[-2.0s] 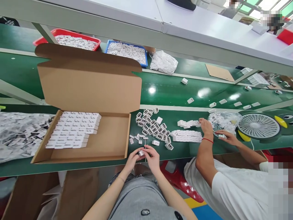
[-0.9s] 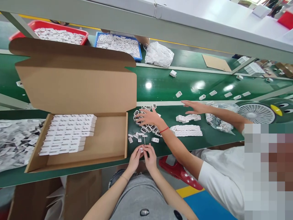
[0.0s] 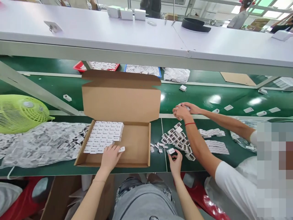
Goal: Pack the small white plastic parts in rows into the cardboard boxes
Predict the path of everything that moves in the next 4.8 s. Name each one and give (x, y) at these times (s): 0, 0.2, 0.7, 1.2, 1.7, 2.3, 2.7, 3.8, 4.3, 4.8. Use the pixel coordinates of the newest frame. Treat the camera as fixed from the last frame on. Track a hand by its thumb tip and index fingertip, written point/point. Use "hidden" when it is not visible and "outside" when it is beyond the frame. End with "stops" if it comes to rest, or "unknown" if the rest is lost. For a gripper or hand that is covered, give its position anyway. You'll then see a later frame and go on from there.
white plastic charger: (122, 149) (116, 144) (108, 146) hidden hidden hidden hidden hidden hidden hidden
white plastic charger: (171, 151) (166, 150) (130, 153) hidden hidden hidden (113, 149) stops
long row of white chargers: (217, 150) (217, 150) (217, 150) (217, 150) (216, 140) (210, 142) (212, 144) (213, 148) (176, 153) (120, 153)
left hand: (120, 151)/(121, 148) (114, 146)/(116, 143) (101, 152)/(101, 145) unknown
right hand: (170, 154)/(174, 150) (167, 154)/(171, 148) (133, 156)/(130, 151) (162, 146)/(162, 141) (230, 146)/(227, 139) (214, 150)/(209, 142) (217, 151)/(212, 144) (214, 154)/(211, 147) unknown

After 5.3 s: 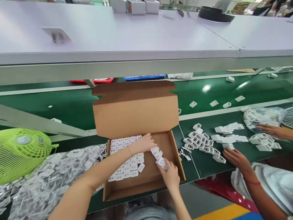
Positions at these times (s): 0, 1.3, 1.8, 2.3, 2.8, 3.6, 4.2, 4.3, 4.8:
long row of white chargers: (158, 156) (160, 152) (161, 157) (155, 161) (152, 160) (153, 163) (157, 166) stops
left hand: (151, 149)/(154, 147) (158, 171)/(158, 173) (164, 173)/(161, 169) (158, 177)/(155, 173) (156, 178)/(153, 173) (157, 180)/(155, 175) (164, 183)/(159, 176) (166, 184)/(162, 177) (164, 186)/(160, 178)
right hand: (161, 164)/(163, 159) (157, 152)/(156, 141) (248, 151)/(255, 136) (156, 153)/(155, 147) (147, 146)/(148, 139) (151, 142)/(151, 141) (154, 149)/(152, 140) (154, 151)/(153, 141) (151, 151)/(151, 140)

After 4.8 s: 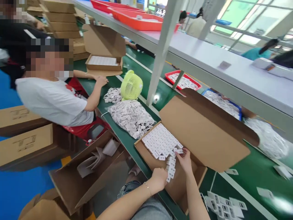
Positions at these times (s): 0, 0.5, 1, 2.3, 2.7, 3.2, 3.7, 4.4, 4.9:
white plastic charger: (162, 158) (162, 158) (162, 158) (162, 153) (163, 151) hidden hidden hidden hidden
long row of white chargers: (171, 165) (169, 160) (169, 159) (170, 153) (171, 152) (172, 151) (172, 153) (174, 147) (174, 147)
left hand: (165, 182)/(165, 175) (163, 174)/(163, 169) (164, 174)/(163, 169) (156, 161)/(158, 158) (161, 153)/(163, 152) (161, 146)/(166, 146) (159, 157)/(169, 149) (157, 102)/(159, 99) (157, 100)/(158, 97)
right hand: (176, 152)/(181, 148) (181, 150)/(181, 146) (174, 146)/(179, 143) (168, 165)/(173, 158) (162, 167)/(162, 159) (160, 161)/(159, 155) (168, 168)/(172, 162) unknown

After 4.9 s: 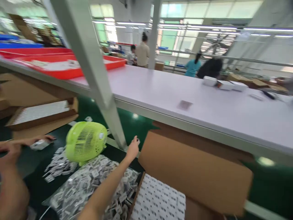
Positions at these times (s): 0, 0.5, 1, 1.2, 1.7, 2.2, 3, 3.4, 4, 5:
white plastic charger shell: (137, 140) outside outside outside outside outside outside (194, 191) stops
short row of white chargers: outside outside outside outside outside outside outside outside outside (191, 213)
left hand: (135, 144)/(136, 138) outside outside outside outside outside outside outside unknown

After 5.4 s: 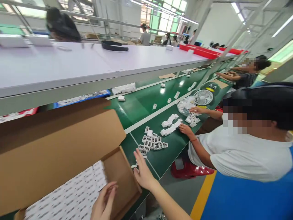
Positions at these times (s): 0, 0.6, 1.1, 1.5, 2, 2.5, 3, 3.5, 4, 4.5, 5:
row of white chargers: (172, 128) (169, 128) (169, 131) (168, 132) (170, 135) (169, 127) (123, 165) (114, 173) (114, 175) (115, 176) (111, 178)
left hand: (115, 192)/(115, 185) (165, 133)/(165, 130) (168, 135)/(167, 131) (170, 135)/(168, 131) (171, 137)/(168, 134) (169, 131)/(165, 127) (120, 171)/(119, 164) (111, 176)/(115, 169) (107, 174)/(116, 170) (110, 200)/(116, 195) (98, 202)/(103, 193)
right hand: (138, 170)/(136, 152) (178, 124)/(173, 121) (176, 131)/(171, 126) (174, 130)/(170, 128) (174, 135)/(169, 133) (171, 128)/(166, 126) (127, 170)/(123, 162) (118, 181)/(118, 172) (111, 188)/(117, 170) (117, 198)/(118, 182) (115, 201)/(112, 193)

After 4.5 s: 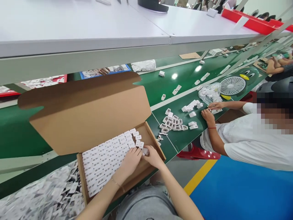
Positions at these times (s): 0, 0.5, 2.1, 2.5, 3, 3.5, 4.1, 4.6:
row of white chargers: (140, 143) (138, 144) (136, 134) hidden hidden hidden hidden hidden
small bunch of white chargers: (186, 108) (186, 108) (186, 108) (186, 108) (186, 104) (184, 107) (172, 123) (147, 158)
left hand: (139, 158)/(142, 156) (132, 157)/(134, 152) (136, 140)/(136, 131) (172, 116)/(173, 112) (190, 107)/(186, 104) (184, 108)/(182, 105) (174, 122)/(171, 119) (148, 158)/(147, 155)
right hand: (143, 158)/(143, 148) (142, 160)/(139, 154) (141, 137)/(140, 129) (191, 132)/(189, 121) (191, 123)/(189, 114) (188, 108)/(187, 105) (177, 126)/(174, 120) (149, 163)/(150, 158)

